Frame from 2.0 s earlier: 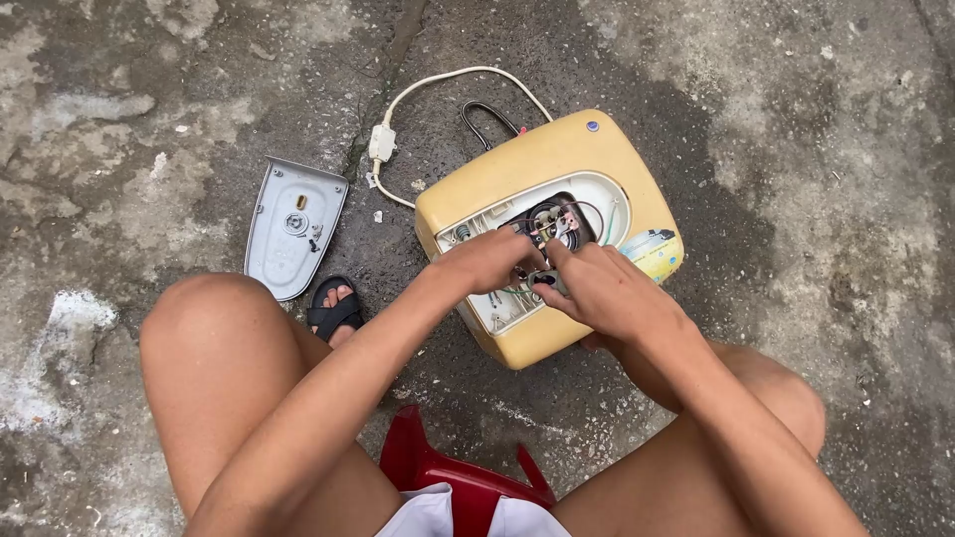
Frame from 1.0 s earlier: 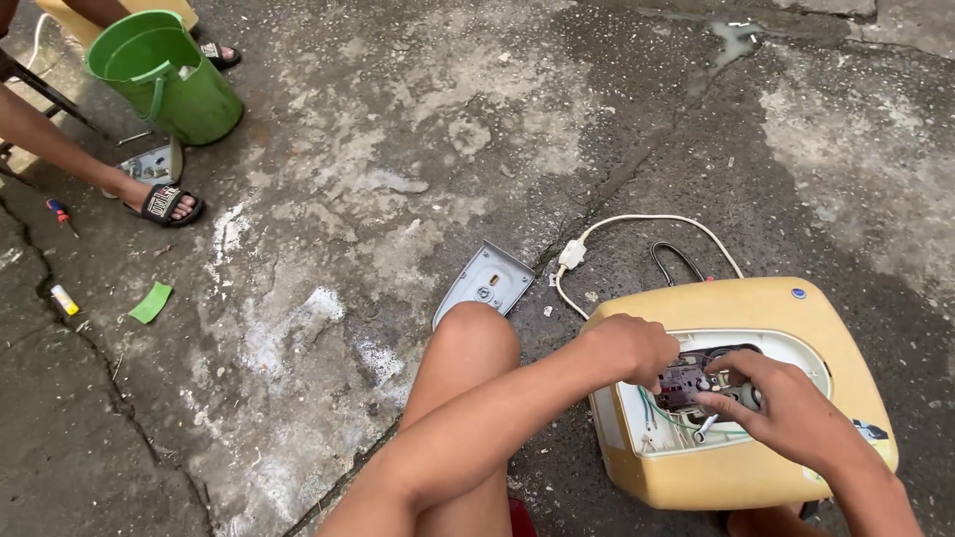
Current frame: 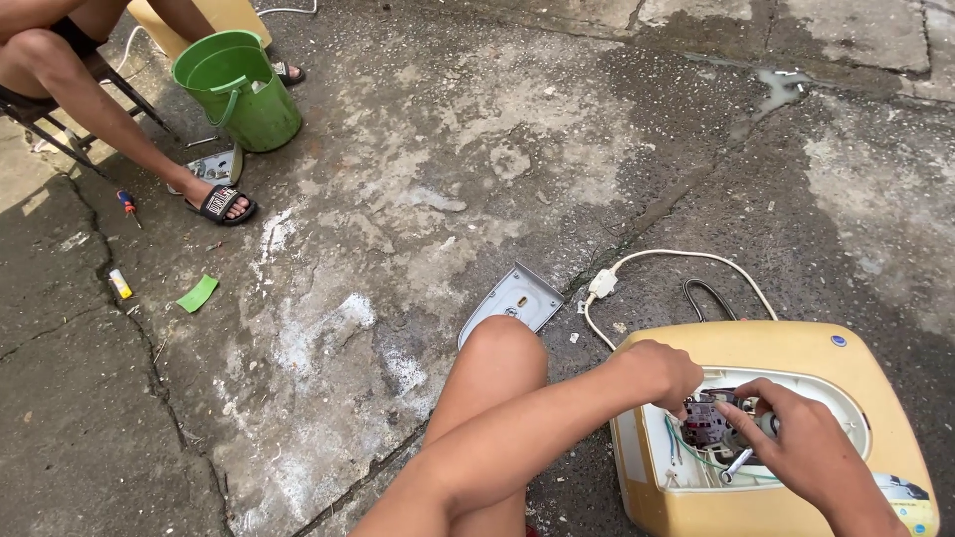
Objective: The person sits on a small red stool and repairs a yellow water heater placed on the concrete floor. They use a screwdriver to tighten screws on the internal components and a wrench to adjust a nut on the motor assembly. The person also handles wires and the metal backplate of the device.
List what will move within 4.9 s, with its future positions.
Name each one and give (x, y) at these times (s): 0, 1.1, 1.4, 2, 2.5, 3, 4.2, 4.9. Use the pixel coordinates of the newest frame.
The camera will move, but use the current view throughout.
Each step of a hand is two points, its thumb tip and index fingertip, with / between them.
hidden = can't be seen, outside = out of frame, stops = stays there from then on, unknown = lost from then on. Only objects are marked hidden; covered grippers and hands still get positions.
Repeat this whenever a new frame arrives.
metal multi-arm socket wrench: (757, 439) (759, 440) (760, 440) (756, 442) (756, 444) (753, 446) (753, 447) (783, 453)
left hand: (684, 421)/(672, 392) (685, 426)/(681, 393) (686, 426)/(680, 393) (684, 426)/(678, 392) (690, 439)/(678, 406) (718, 463)/(724, 426) (688, 426)/(669, 396) (736, 502)/(735, 479)
right hand: (722, 412)/(735, 408) (726, 413)/(738, 411) (731, 413)/(743, 412) (729, 405)/(773, 417) (734, 430)/(769, 441) (737, 444)/(761, 440) (751, 452)/(771, 444) (745, 427)/(753, 432)

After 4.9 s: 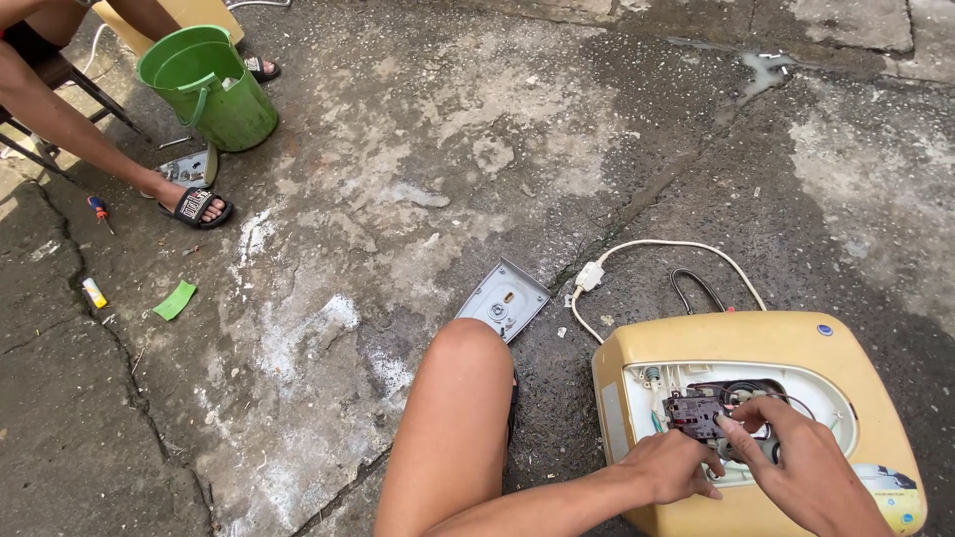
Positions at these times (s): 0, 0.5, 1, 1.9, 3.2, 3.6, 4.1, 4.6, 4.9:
metal multi-arm socket wrench: (764, 449) (737, 464) (745, 457) (733, 461) (725, 435) (733, 449) (731, 438) (750, 439) (790, 437)
left hand: (719, 499)/(718, 475) (702, 470)/(706, 459) (708, 455)/(723, 464) (704, 461)/(719, 457) (713, 446)/(722, 449) (718, 447)/(732, 452) (713, 448)/(722, 447) (705, 457)/(703, 450) (676, 444)/(668, 451)
right hand: (726, 425)/(734, 428) (737, 470)/(762, 486) (735, 474)/(766, 481) (734, 455)/(757, 466) (733, 447)/(734, 455) (740, 440)/(760, 458) (699, 437)/(721, 395) (730, 427)/(748, 423) (715, 446)/(765, 428)

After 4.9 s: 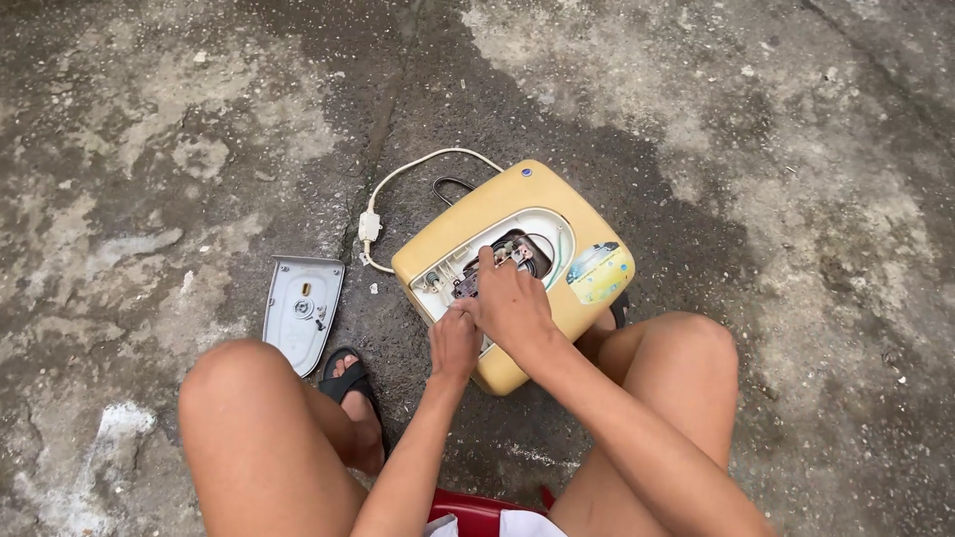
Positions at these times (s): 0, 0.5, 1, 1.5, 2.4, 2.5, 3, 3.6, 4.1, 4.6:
metal multi-arm socket wrench: (503, 265) (544, 266) (540, 264) (503, 273) (488, 285) (486, 284) (490, 286) (491, 297) (495, 291) (500, 282)
left hand: (471, 318)/(469, 327) (478, 314)/(476, 326) (488, 319)/(483, 312) stops
right hand: (464, 304)/(487, 269) (470, 295)/(492, 264) (474, 282)/(499, 272) (472, 274)/(508, 275) (450, 295)/(493, 241) (455, 280)/(500, 239) (483, 289)/(489, 256) (473, 308)/(485, 246) (464, 310)/(486, 264) (465, 277)/(502, 274)

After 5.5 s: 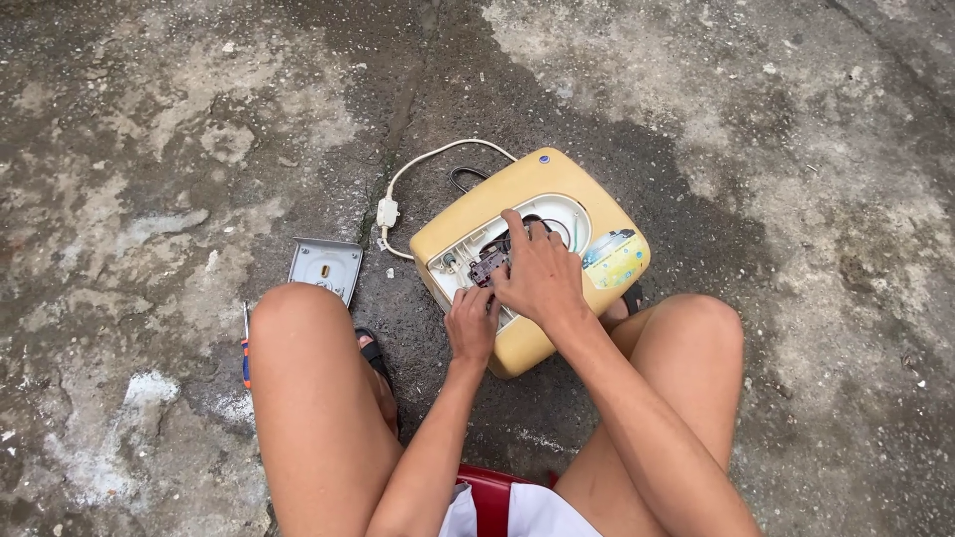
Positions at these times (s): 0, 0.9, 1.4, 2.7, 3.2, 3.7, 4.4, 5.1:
metal multi-arm socket wrench: (512, 261) (507, 259) (511, 261) (532, 255) (514, 256) (512, 254) (507, 253) (502, 252)
left hand: (501, 300)/(497, 297) (502, 296)/(498, 294) (524, 298)/(494, 273) (530, 285)/(521, 259) (511, 293)/(511, 287) (507, 293)/(505, 288) (499, 301)/(504, 301) (501, 300)/(501, 289)
right hand: (501, 268)/(506, 216) (478, 261)/(505, 227) (492, 266)/(492, 214) (510, 251)/(528, 244) (486, 236)/(532, 242) (483, 248)/(524, 248) (478, 254)/(498, 235) (480, 265)/(508, 226)

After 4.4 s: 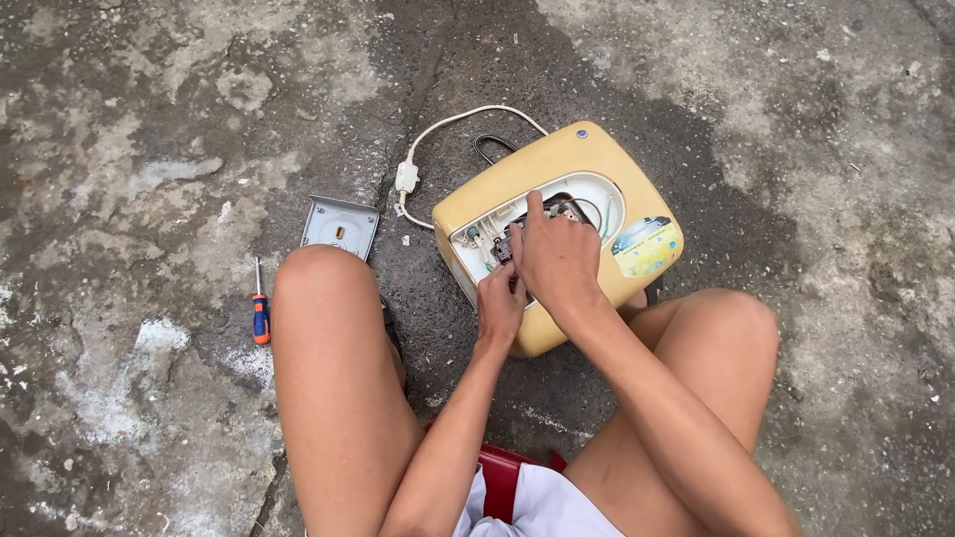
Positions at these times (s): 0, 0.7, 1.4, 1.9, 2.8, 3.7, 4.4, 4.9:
right hand: (513, 230)/(536, 211) (514, 243)/(549, 203) (534, 223)/(559, 226) (532, 237)/(549, 221) (519, 240)/(528, 222) (525, 234)/(535, 219) (527, 251)/(528, 211) (517, 241)/(517, 214)

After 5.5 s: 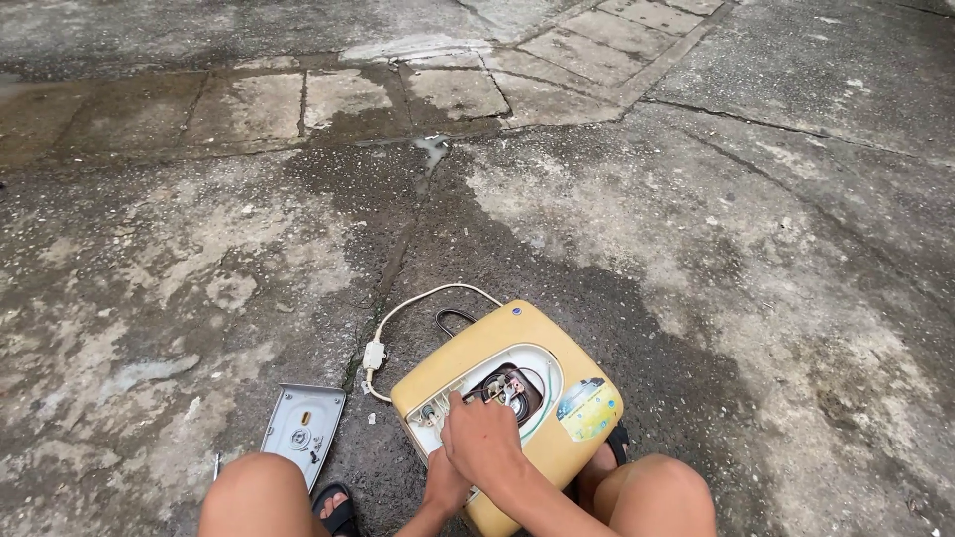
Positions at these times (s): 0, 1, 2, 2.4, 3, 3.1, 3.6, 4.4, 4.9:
right hand: (454, 422)/(460, 402) (468, 422)/(478, 400) (465, 422)/(475, 391) (462, 396)/(478, 396) (462, 417)/(455, 362) (441, 405)/(458, 358) (446, 403)/(476, 366) (445, 413)/(482, 397) (459, 406)/(484, 392)

